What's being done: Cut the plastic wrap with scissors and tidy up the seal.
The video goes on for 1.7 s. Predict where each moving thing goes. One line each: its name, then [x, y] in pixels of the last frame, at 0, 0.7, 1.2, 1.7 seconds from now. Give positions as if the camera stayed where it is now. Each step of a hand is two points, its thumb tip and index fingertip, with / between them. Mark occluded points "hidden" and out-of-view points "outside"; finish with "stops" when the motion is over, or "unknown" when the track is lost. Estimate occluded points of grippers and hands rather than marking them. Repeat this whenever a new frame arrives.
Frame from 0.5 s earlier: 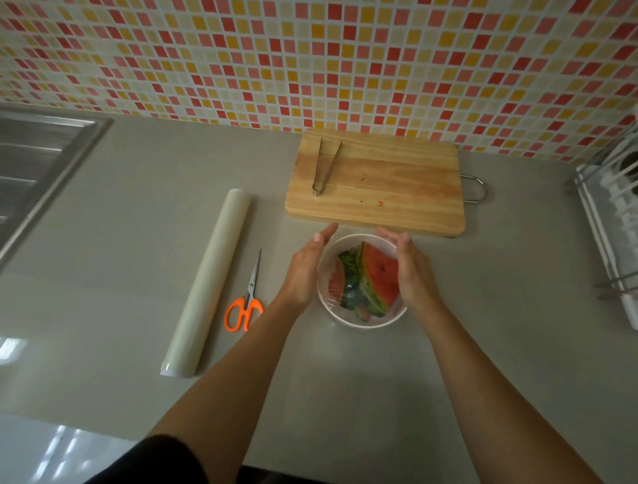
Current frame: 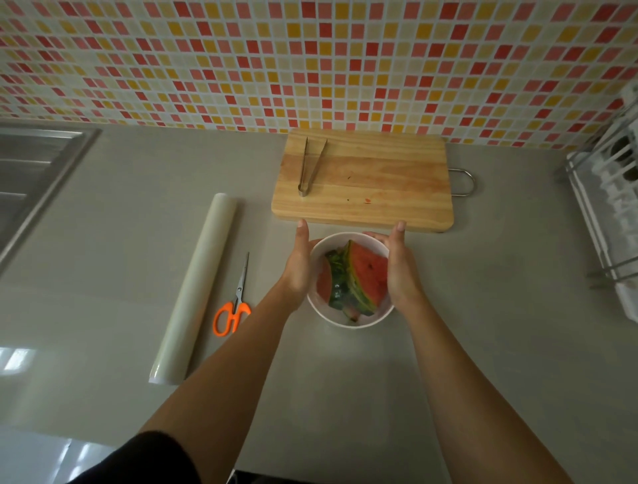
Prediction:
left hand: [301, 221]/[352, 245] [265, 253]/[282, 242] [291, 247]/[322, 238] [263, 253]/[277, 250]
right hand: [400, 219]/[354, 234] [429, 268]/[414, 256] [393, 243]/[366, 245] [442, 267]/[438, 260]

